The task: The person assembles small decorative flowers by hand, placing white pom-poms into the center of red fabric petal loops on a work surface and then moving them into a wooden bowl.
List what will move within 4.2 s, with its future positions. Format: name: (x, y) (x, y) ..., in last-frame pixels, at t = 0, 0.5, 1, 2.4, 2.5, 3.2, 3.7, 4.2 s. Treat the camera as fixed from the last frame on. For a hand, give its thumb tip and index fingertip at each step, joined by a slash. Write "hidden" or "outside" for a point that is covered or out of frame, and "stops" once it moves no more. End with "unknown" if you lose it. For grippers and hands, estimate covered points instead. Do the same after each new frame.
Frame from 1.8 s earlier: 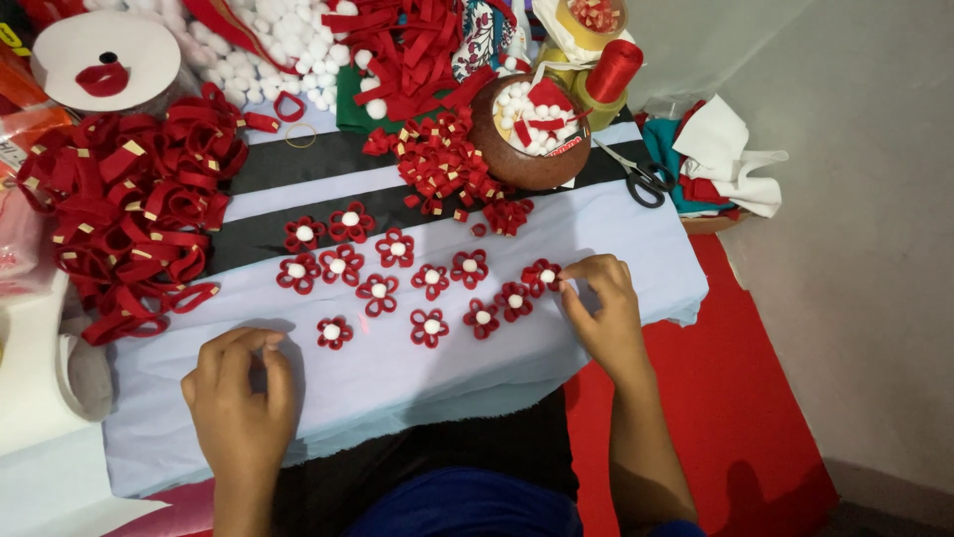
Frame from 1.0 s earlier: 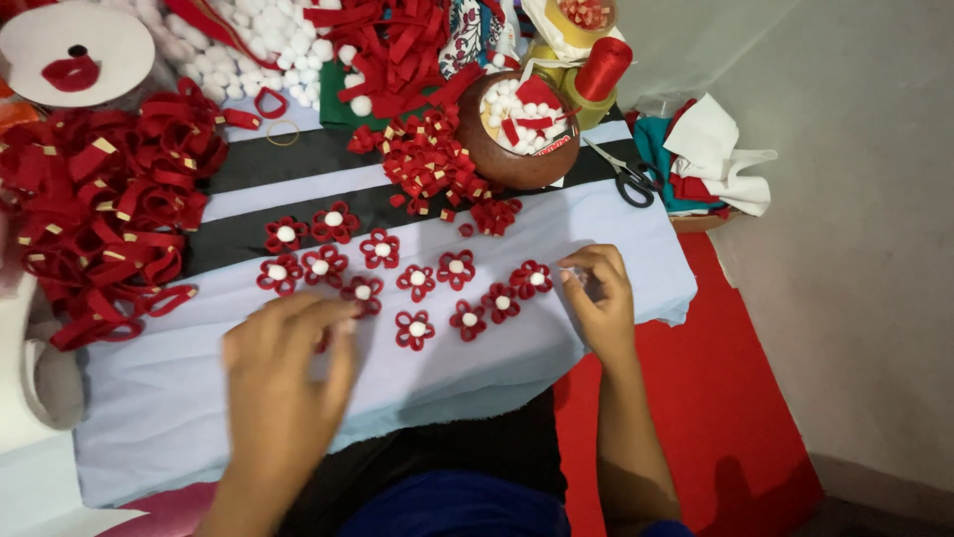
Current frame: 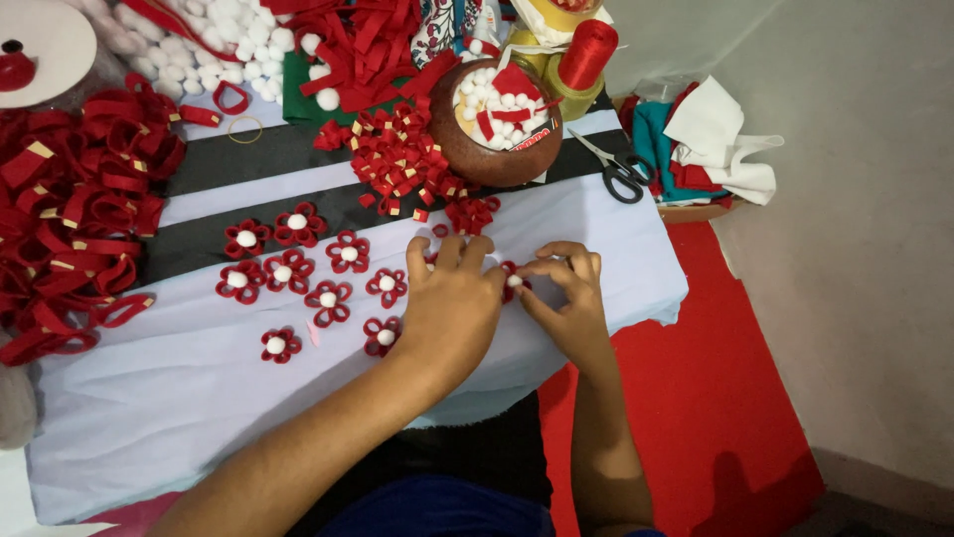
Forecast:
left hand: (488, 286)/(494, 285) (465, 280)/(467, 277) (474, 284)/(478, 279) (496, 298)/(492, 263) (495, 300)/(493, 265) (500, 301)/(493, 261) (463, 291)/(475, 269) (444, 318)/(453, 302)
right hand: (512, 283)/(518, 273) (540, 270)/(537, 263) (527, 273)/(524, 270) (552, 258)/(546, 293) (548, 259)/(541, 293) (546, 262)/(537, 289) (542, 270)/(524, 282) (546, 270)/(525, 270)

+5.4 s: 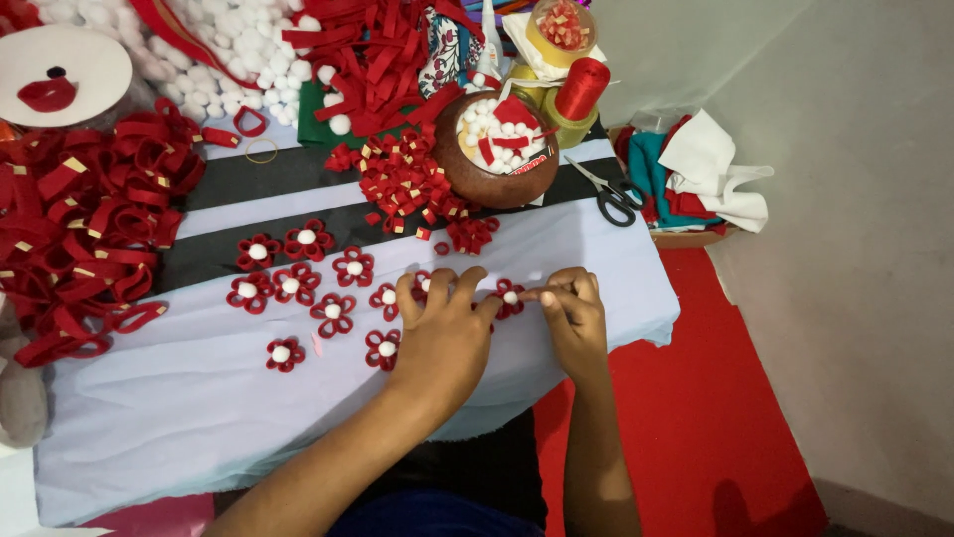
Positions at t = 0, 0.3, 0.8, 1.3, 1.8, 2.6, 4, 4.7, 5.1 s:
small white pom-pom: (510, 297) (507, 297) (510, 299) (510, 299) (510, 299) (510, 299) (510, 306) (502, 314) (498, 315)
left hand: (479, 319)/(491, 303) (480, 317)/(492, 304) (451, 334)/(458, 301) (167, 390)/(145, 375) (123, 384)/(108, 367) (116, 393)/(113, 377) (132, 391)/(133, 377) (117, 393)/(118, 385) (116, 396)/(117, 384)
right hand: (545, 294)/(522, 296) (541, 296)/(516, 296) (560, 283)/(537, 284) (548, 276)/(527, 280) (574, 276)/(554, 279) (524, 253)/(513, 251) (521, 312)/(520, 292) (512, 319)/(512, 311) (533, 304)/(525, 292)

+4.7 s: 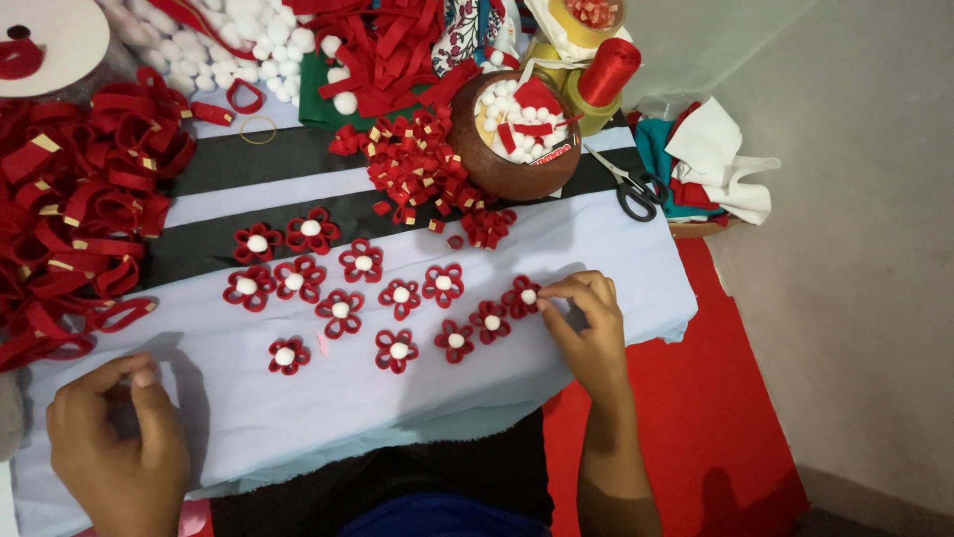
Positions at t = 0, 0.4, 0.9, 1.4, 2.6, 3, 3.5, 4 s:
left hand: (140, 372)/(139, 364) (138, 376)/(138, 363) (415, 338)/(433, 307) (489, 292)/(512, 275) (505, 297)/(508, 274) (505, 300)/(507, 275) (505, 295)/(505, 272) (67, 364)/(41, 338)
right hand: (538, 302)/(539, 294) (559, 288)/(550, 275) (555, 291)/(541, 283) (552, 293)/(543, 290) (543, 302)/(534, 301) (542, 304)/(528, 299) (556, 293)/(551, 279) (578, 292)/(570, 280)

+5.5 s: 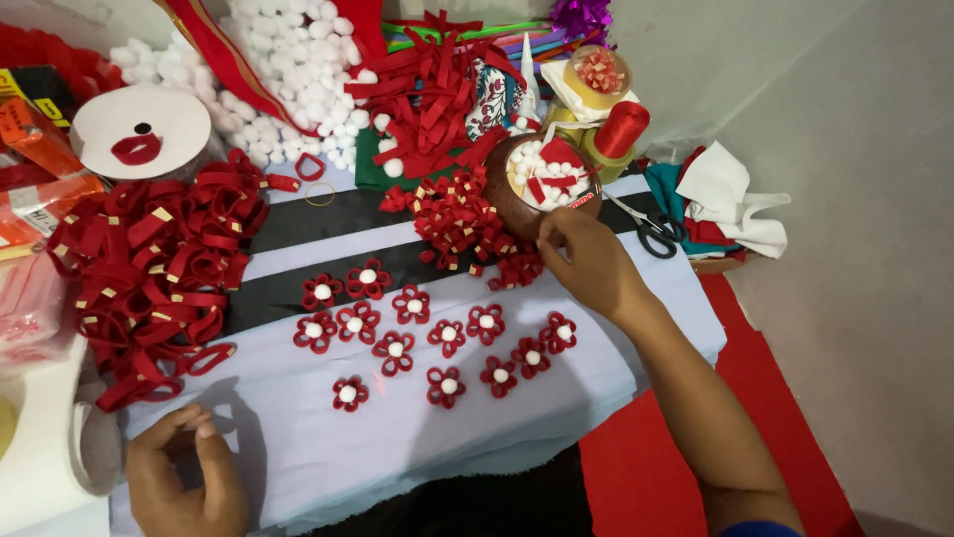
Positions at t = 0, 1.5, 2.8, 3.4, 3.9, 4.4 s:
right hand: (543, 244)/(544, 248) (598, 319)/(592, 306) (589, 317)/(585, 285) (587, 312)/(580, 289) (550, 267)/(541, 260) (565, 268)/(558, 262)

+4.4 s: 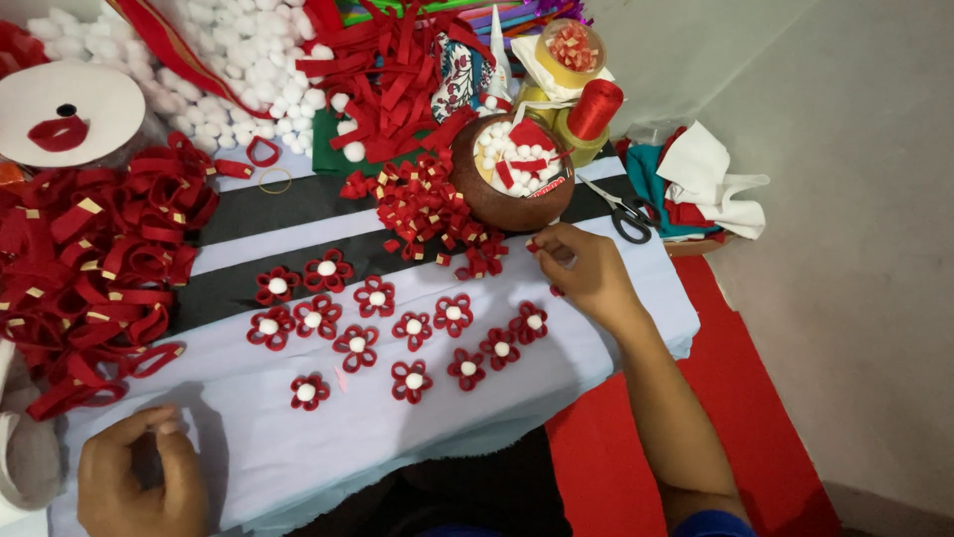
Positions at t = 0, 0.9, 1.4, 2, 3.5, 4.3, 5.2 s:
small red fabric petal loop: (532, 246) (575, 295) (581, 292) (580, 291) hidden hidden hidden
right hand: (539, 254)/(533, 248) (582, 302)/(572, 292) (577, 299)/(580, 291) (579, 300)/(586, 288) (515, 266)/(514, 264) (514, 257)/(514, 257) (504, 284)/(502, 271)

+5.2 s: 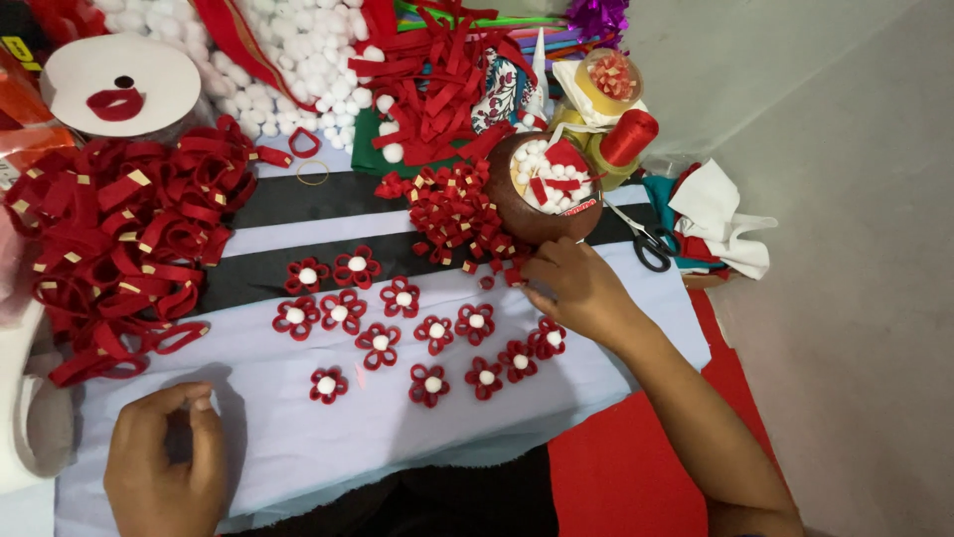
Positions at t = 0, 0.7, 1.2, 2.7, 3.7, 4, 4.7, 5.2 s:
small red fabric petal loop: hidden hidden hidden hidden (630, 307) (618, 330) (583, 314) (568, 318)
right hand: (525, 292)/(525, 279) (540, 293)/(539, 279) (553, 271)/(557, 267) (494, 282)/(497, 282) (638, 314)/(632, 307) (627, 343)/(619, 330) (583, 321)/(582, 310) (574, 326)/(568, 319)

